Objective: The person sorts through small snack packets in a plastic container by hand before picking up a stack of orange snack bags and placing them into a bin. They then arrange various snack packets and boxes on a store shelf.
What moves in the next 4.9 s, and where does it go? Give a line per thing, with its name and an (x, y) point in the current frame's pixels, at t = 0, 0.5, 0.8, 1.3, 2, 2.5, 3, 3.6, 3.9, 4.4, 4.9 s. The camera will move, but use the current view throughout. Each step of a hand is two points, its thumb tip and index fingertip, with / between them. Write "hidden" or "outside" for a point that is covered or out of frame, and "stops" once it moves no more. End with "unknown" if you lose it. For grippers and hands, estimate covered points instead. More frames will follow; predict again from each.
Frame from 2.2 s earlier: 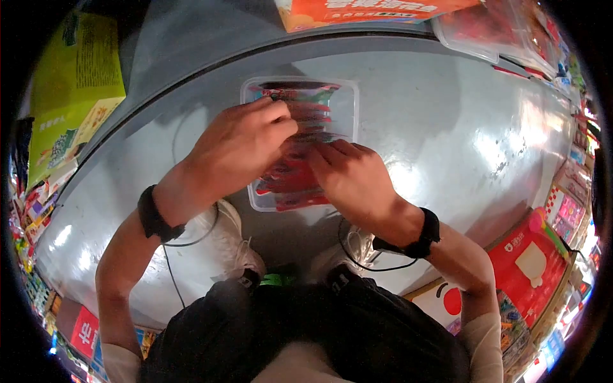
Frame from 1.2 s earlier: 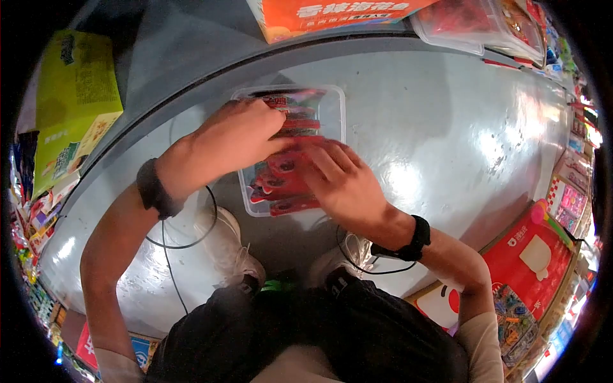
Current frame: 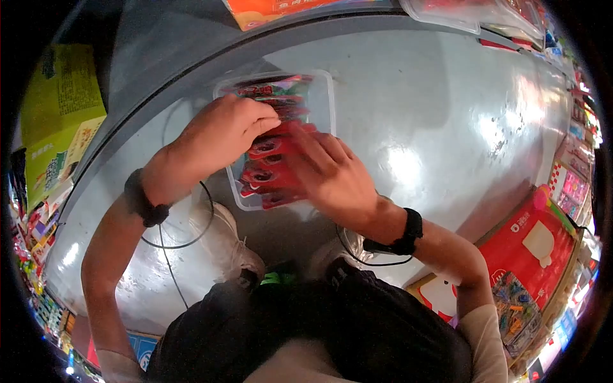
left hand: (272, 126)/(271, 119) (271, 133)/(270, 121) (266, 119)/(260, 118) (255, 134)/(260, 135) (283, 150)/(271, 134) (288, 175)/(304, 123) (283, 163)/(293, 123) (255, 172)/(262, 161) (253, 175)/(259, 170) (263, 172)/(262, 173) (273, 211)/(261, 185)
right hand: (304, 179)/(294, 152) (309, 183)/(293, 154) (306, 183)/(293, 155) (297, 170)/(287, 150) (294, 168)/(287, 147) (317, 207)/(309, 182) (297, 166)/(302, 121) (311, 167)/(299, 147) (297, 170)/(298, 167) (297, 176)/(297, 168) (317, 199)/(319, 176)

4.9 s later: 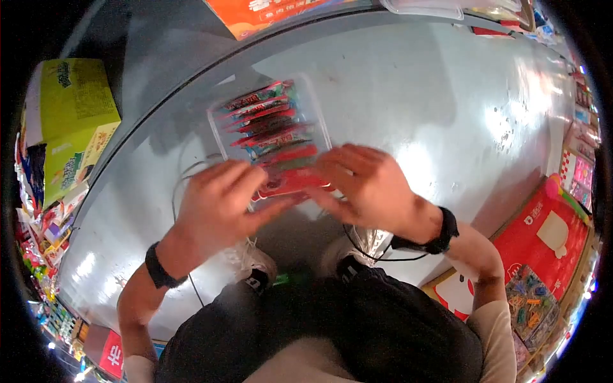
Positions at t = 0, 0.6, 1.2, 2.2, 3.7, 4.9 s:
left hand: (276, 203)/(263, 179) (259, 182)/(257, 183) (261, 184)/(258, 180) (256, 188)/(261, 180) (256, 120)/(252, 101) (290, 149)/(295, 124)
right hand: (317, 189)/(317, 168) (304, 184)/(304, 172) (302, 167)/(308, 161) (307, 174)/(305, 166) (285, 132)/(284, 107) (286, 168)/(291, 138)

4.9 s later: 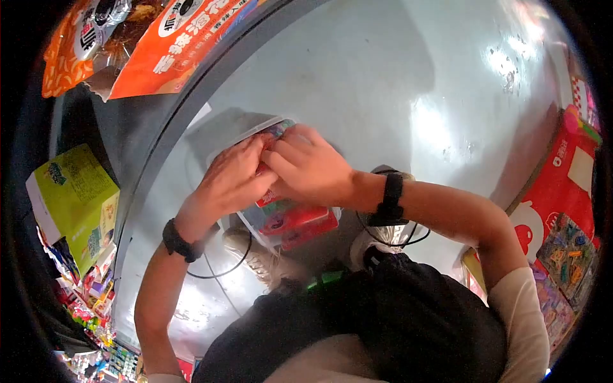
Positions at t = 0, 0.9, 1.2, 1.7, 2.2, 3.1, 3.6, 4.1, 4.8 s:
left hand: (273, 167)/(273, 139) (291, 190)/(259, 138) (293, 190)/(264, 143) outside/(213, 362) (303, 243)/(293, 228) (305, 239)/(295, 224) (308, 236)/(299, 221) (312, 231)/(302, 216) (310, 239)/(300, 225)
right hand: (275, 186)/(268, 158) (266, 227)/(247, 169) (271, 216)/(250, 162) (350, 182)/(346, 53) (451, 213)/(501, 113) (459, 178)/(498, 96) (464, 167)/(507, 100) (441, 170)/(480, 117) (464, 190)/(506, 138)

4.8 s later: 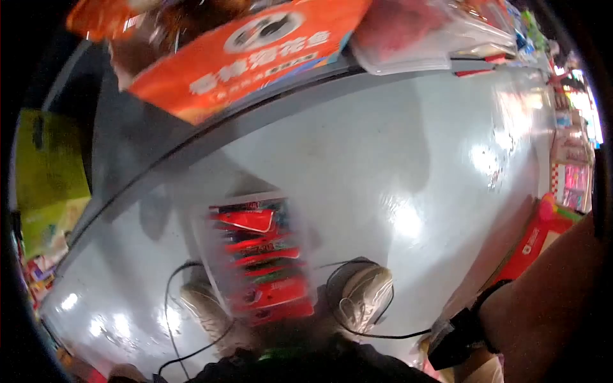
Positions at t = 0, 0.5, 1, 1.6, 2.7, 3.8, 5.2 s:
clear plastic container of snack packets: (257, 257) (257, 257) (257, 257) (253, 257) (268, 250) (275, 256) (259, 257)
left hand: (270, 314)/(263, 298) (271, 314)/(264, 296) (247, 280)/(245, 245) (199, 251)/(204, 220) (205, 252)/(213, 215) (213, 245)/(221, 218) (204, 261)/(207, 223)
right hand: (464, 295)/(511, 248) (467, 320)/(530, 268) (301, 292)/(289, 252) (255, 298)/(291, 218) (271, 254)/(271, 242) (265, 253)/(262, 260) (275, 299)/(283, 271)

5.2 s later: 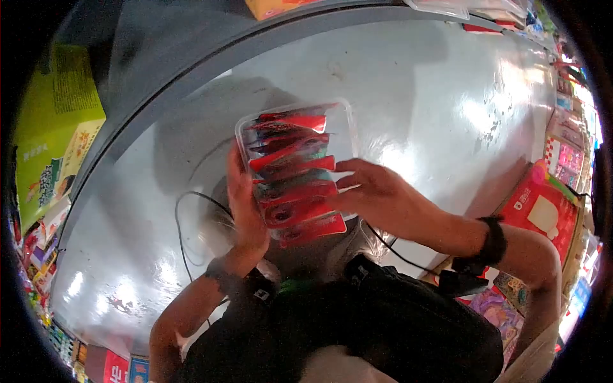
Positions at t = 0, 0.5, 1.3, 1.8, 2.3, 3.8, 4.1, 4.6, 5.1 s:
red and green snack packet: (301, 207) (301, 207) (312, 200) (307, 203) (308, 204) (387, 148) (371, 153) (348, 157) (344, 156)
left hand: (248, 169)/(241, 136) (291, 218)/(289, 169) (288, 208)/(289, 202) (275, 212)/(280, 198) (271, 219)/(278, 201) (290, 180)/(297, 157) (285, 180)/(294, 152) (293, 175)/(294, 165) (295, 177)/(297, 169)
right hand: (330, 198)/(325, 177) (350, 210)/(345, 186) (331, 208)/(331, 188) (330, 215)/(325, 191) (330, 215)/(324, 196) (402, 175)/(420, 138) (381, 181)/(393, 139) (357, 186)/(369, 144) (350, 168)/(356, 159)

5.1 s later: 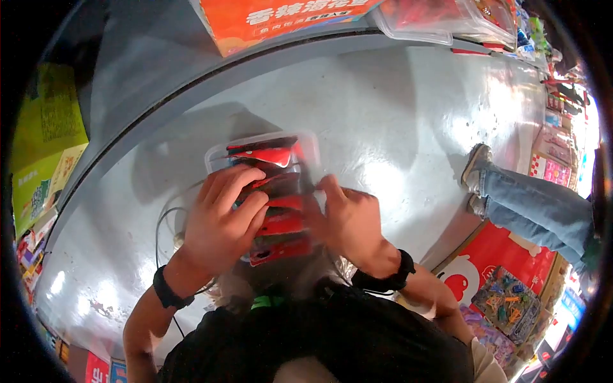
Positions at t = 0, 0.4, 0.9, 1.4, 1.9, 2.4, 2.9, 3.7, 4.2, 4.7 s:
red and green snack packet: (284, 203) (284, 203) (287, 224) (365, 194) (336, 190) (317, 187) (308, 183) (306, 188) stops
left hand: (259, 207)/(260, 200) (257, 209)/(258, 204) (248, 242)/(254, 237) (247, 186)/(240, 144) (306, 234)/(318, 201) (301, 235)/(303, 211) (295, 232)/(300, 214) (303, 244)/(307, 226) (297, 244)/(307, 227) (270, 221)/(285, 203)
right hand: (314, 198)/(320, 189) (310, 198)/(319, 198) (317, 218)/(314, 191) (381, 224)/(384, 214) (348, 210)/(355, 212) (327, 203)/(337, 205) (316, 195)/(325, 195) (323, 202)/(325, 195) (322, 203)/(325, 199) (315, 199)/(316, 192)

